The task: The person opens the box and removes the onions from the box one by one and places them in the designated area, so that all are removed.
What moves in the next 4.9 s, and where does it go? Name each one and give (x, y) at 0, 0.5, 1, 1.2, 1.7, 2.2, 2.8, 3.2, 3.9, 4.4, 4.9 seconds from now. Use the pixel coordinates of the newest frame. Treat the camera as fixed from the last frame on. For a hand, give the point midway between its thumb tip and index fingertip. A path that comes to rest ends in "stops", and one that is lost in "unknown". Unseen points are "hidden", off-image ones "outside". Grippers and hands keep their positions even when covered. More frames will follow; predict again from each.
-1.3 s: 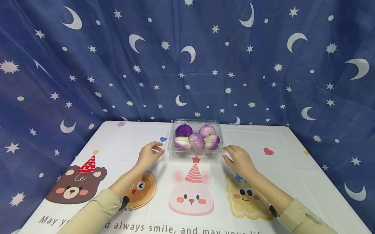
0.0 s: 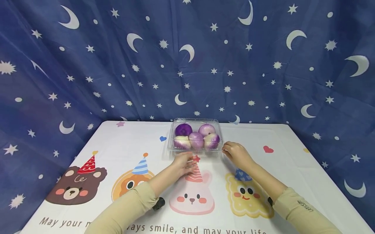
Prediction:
left hand: (191, 154) (207, 152) (212, 152) (211, 152) (210, 152) (205, 151) (169, 145) (169, 144) (170, 149) (170, 154) (171, 159)
right hand: (222, 151) (223, 150) (224, 150) (223, 150) (223, 139) (225, 126) (226, 113) (226, 107) (224, 105) (225, 106) (222, 117)

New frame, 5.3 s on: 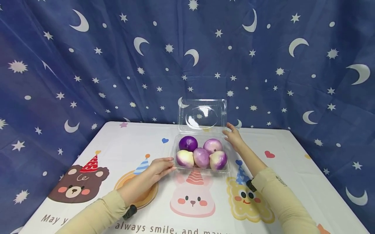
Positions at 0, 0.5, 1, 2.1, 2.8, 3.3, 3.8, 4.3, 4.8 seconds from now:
clear plastic clamshell box: (202, 140) (203, 145) (202, 148) stops
right hand: (225, 127) (224, 129) (223, 131) (224, 137) (221, 151) (221, 155) (219, 157) (219, 159) (218, 162)

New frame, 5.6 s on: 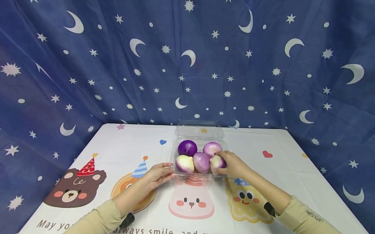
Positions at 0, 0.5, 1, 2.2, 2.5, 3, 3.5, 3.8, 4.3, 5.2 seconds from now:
white and purple onion: (218, 164) (218, 163) (219, 160) (226, 148) (227, 146) (231, 142) (233, 138) stops
right hand: (216, 163) (216, 161) (217, 158) (226, 146) (228, 144) (232, 141) (235, 137) (236, 134) (236, 132) (235, 135)

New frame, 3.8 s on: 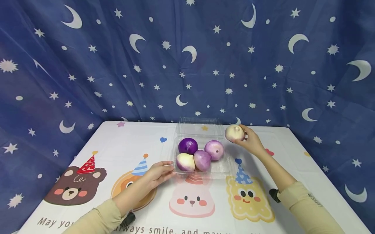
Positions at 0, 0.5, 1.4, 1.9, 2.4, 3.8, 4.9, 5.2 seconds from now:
right hand: (237, 133) (238, 130) (236, 133) (235, 134) (236, 135) (237, 130) (225, 138) (223, 144)

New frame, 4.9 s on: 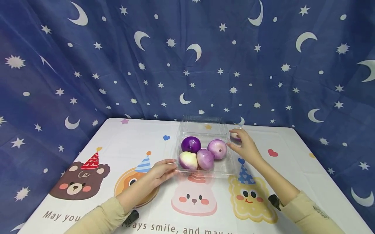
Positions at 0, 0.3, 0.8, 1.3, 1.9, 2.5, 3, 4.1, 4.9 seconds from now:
right hand: (228, 137) (226, 144) (218, 151) (214, 156) (210, 158) (208, 158) (208, 157) (208, 157) (211, 157)

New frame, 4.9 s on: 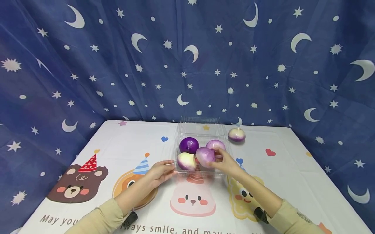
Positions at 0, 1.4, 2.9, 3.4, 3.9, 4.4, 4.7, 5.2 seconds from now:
light purple onion: (206, 157) (217, 148) (239, 139) (248, 140) (254, 139) (257, 137) stops
right hand: (209, 157) (221, 147) (242, 137) (249, 139) (255, 138) (258, 136) stops

